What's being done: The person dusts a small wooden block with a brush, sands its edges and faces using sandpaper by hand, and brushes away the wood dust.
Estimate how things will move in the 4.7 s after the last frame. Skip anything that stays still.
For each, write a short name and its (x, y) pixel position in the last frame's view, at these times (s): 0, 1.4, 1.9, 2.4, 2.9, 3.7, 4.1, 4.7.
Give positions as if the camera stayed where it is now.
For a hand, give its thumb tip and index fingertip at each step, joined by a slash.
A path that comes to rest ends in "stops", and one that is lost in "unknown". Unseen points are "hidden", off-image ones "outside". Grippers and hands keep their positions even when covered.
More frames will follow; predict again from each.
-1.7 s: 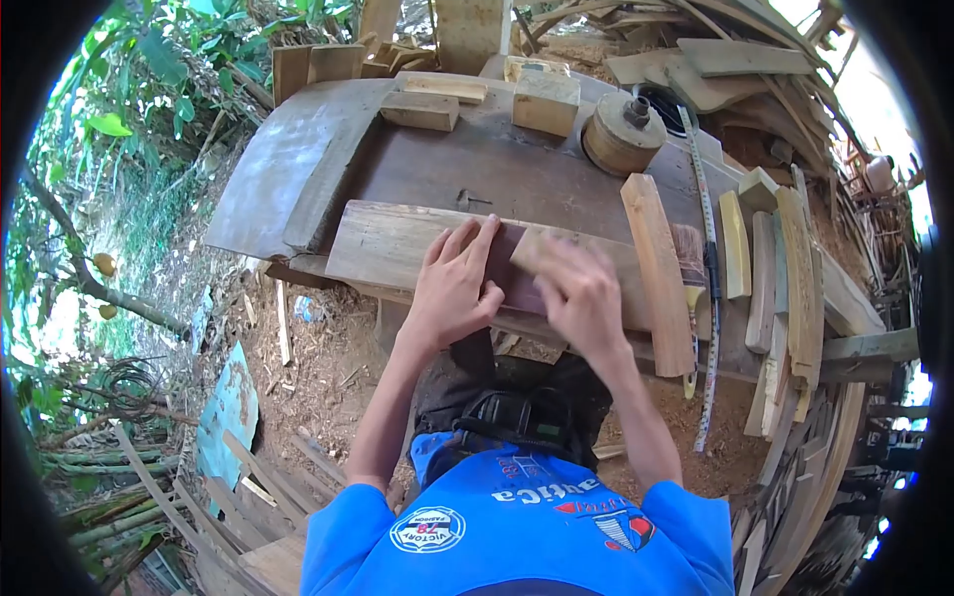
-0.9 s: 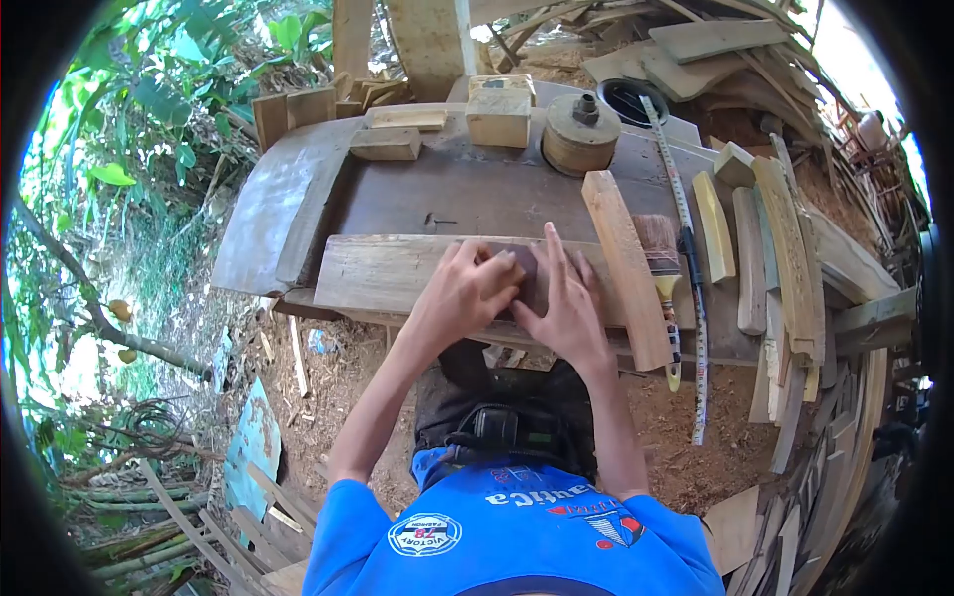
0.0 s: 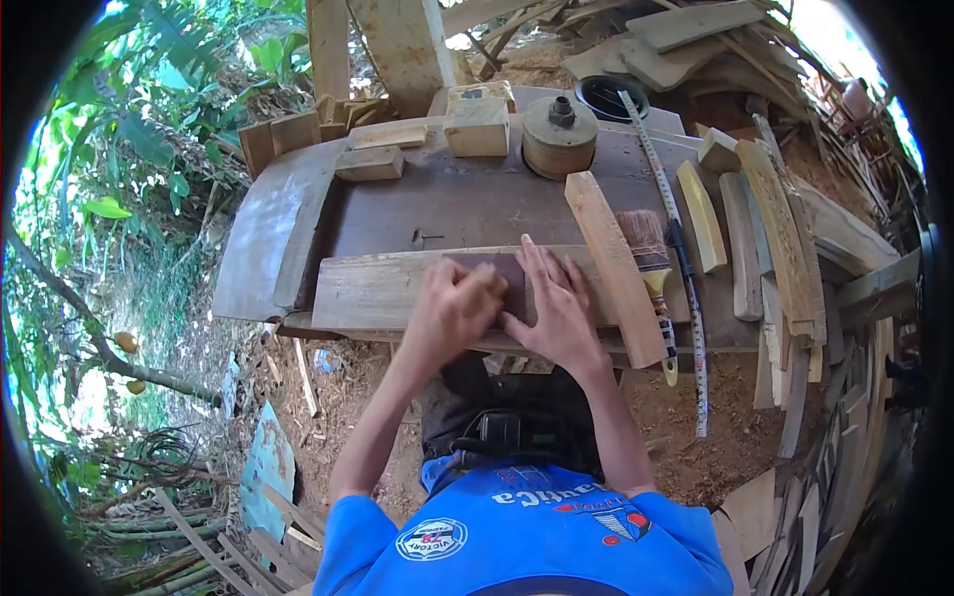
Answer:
small wooden block: hidden (463, 263) (472, 275) (481, 286) (471, 287) (460, 283) (478, 265) (491, 264)
left hand: (489, 302)/(491, 275) (484, 283)/(490, 267) (472, 288)/(483, 271) (494, 306)/(498, 291) outside outside outside/(169, 589) (180, 575)/(136, 551)
right hand: (505, 316)/(530, 238) (514, 322)/(522, 244) (514, 322)/(518, 244) (510, 321)/(504, 256) (502, 306)/(501, 265) (471, 306)/(457, 273) (481, 289)/(476, 264) (494, 287)/(496, 273)

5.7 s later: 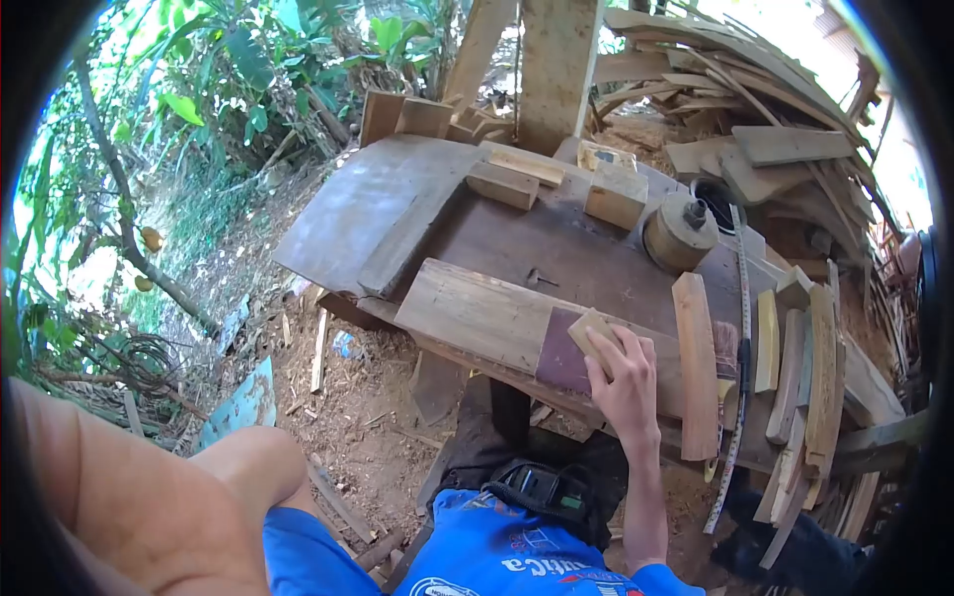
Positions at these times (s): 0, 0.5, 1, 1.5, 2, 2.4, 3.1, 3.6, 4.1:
small wooden block: (598, 337) (583, 351) (600, 333) (575, 337) (596, 333) (584, 303) (567, 312) (599, 309) (588, 347)
right hand: (592, 360)/(592, 334) (584, 373)/(581, 352) (597, 355)/(596, 334) (587, 369)/(581, 350) (587, 357)/(582, 342) (577, 332)/(570, 317) (570, 345)/(562, 332) (584, 358)/(578, 344) (594, 372)/(587, 357)

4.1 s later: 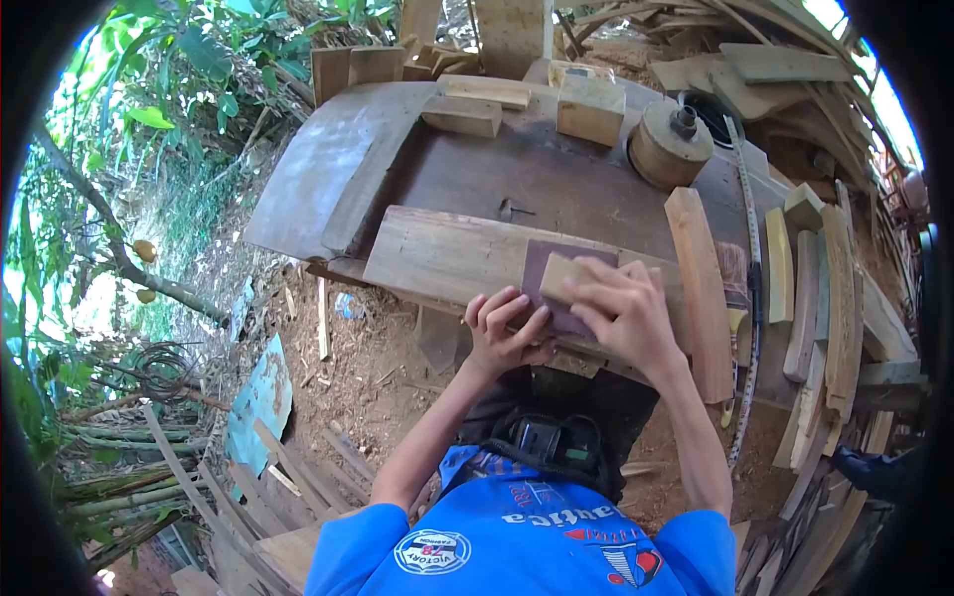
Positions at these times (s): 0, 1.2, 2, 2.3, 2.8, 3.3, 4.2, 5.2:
small wooden block: (572, 282) (586, 263) (569, 262) (586, 293) (579, 276) (548, 234) (569, 286) (563, 254)
left hand: (556, 334)/(549, 304) (550, 336)/(547, 311) (565, 289)/(554, 267) (575, 313)/(574, 300) (574, 298)/(593, 275) (553, 283)/(576, 264) stops
right hand: (583, 309)/(573, 292) (590, 294)/(583, 272) (588, 324)/(627, 257) stops

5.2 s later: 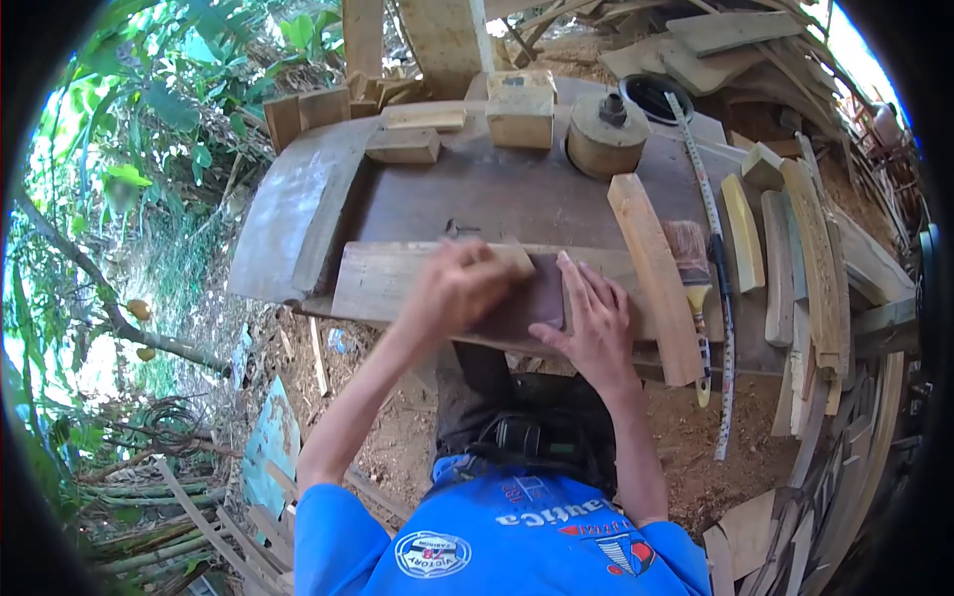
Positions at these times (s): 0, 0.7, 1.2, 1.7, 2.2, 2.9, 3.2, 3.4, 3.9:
small wooden block: (502, 264) (518, 272) (555, 259) (523, 293) (526, 285) (536, 283) (517, 280) (524, 279) (550, 263)
left hand: (497, 292)/(512, 272) (500, 320)/(502, 287) (512, 336)/(498, 307) (510, 332)/(497, 305) (513, 332)/(494, 305) (509, 334)/(490, 317) stops
right hand: (533, 327)/(565, 253) (541, 298)/(537, 259) (545, 281)/(550, 249) (530, 321)/(527, 290) (525, 327)/(517, 295) (535, 312)/(534, 283) (519, 311)/(517, 282) (519, 314)/(516, 280) (534, 307)/(532, 270)

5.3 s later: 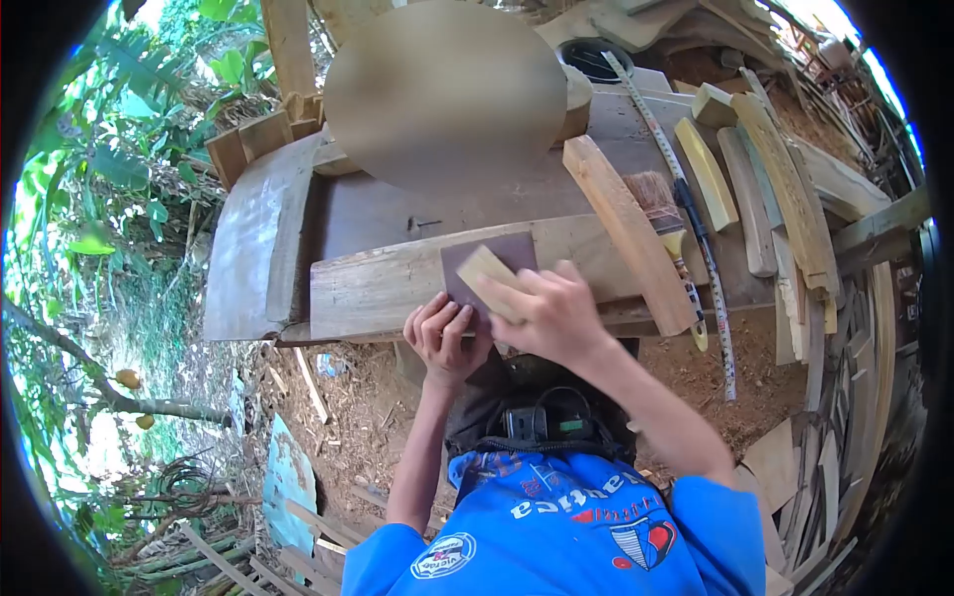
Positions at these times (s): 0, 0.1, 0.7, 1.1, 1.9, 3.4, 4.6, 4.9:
small wooden block: (493, 283) (517, 244) (475, 244) (486, 250) (488, 232) (422, 247) (497, 276) (507, 252)
left hand: (476, 315)/(470, 305) (477, 317)/(469, 307) (486, 273)/(472, 259) (491, 275)/(480, 257) (498, 259)/(484, 249) (407, 238)/(429, 236) (482, 289)/(473, 250) (479, 287)/(472, 268)
right hand: (504, 295)/(491, 261) (512, 269)/(504, 234) (519, 313)/(542, 219) (517, 313)/(552, 212) (516, 319)/(554, 218) (513, 309)/(511, 262) (503, 309)/(487, 241) (499, 264)/(499, 216)

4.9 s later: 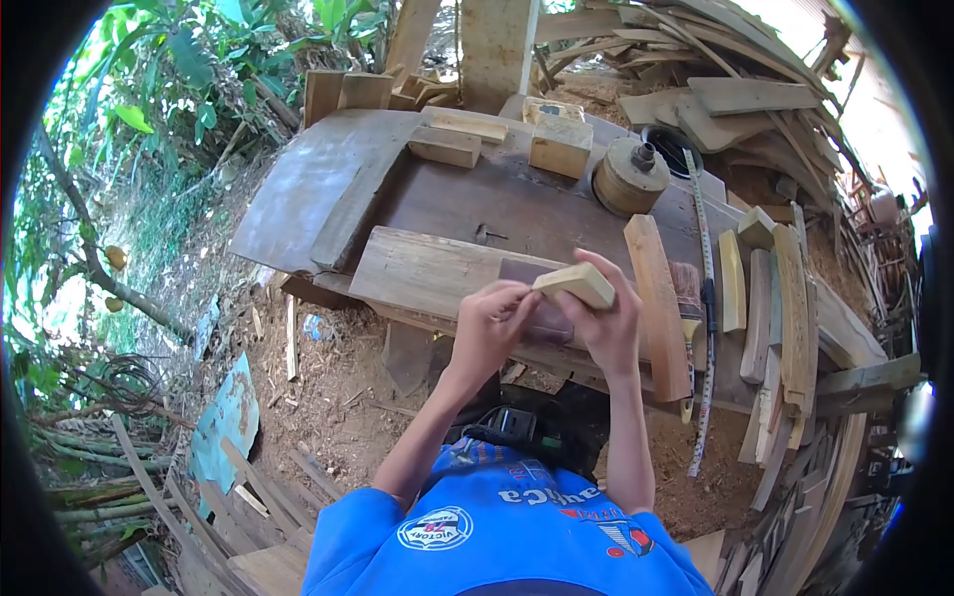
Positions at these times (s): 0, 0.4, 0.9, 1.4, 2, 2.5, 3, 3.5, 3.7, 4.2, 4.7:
small wooden block: (574, 285) (562, 294) (564, 263) (541, 277) (539, 278) (545, 280) (550, 293) (569, 260) (561, 282) (556, 288) (543, 312)
left hand: (533, 305)/(533, 287) (530, 331)/(524, 307) (531, 332)/(519, 314) (529, 328)/(518, 314) unknown
right hand: (563, 292)/(579, 254) (555, 312)/(563, 284) (563, 279)/(564, 271) (548, 297)/(555, 279) (546, 306)/(554, 286) (542, 302)/(549, 282) (551, 306)/(556, 293) (555, 296)/(558, 282) (556, 301)/(560, 289) (549, 308)/(556, 297) (537, 326)/(546, 313)

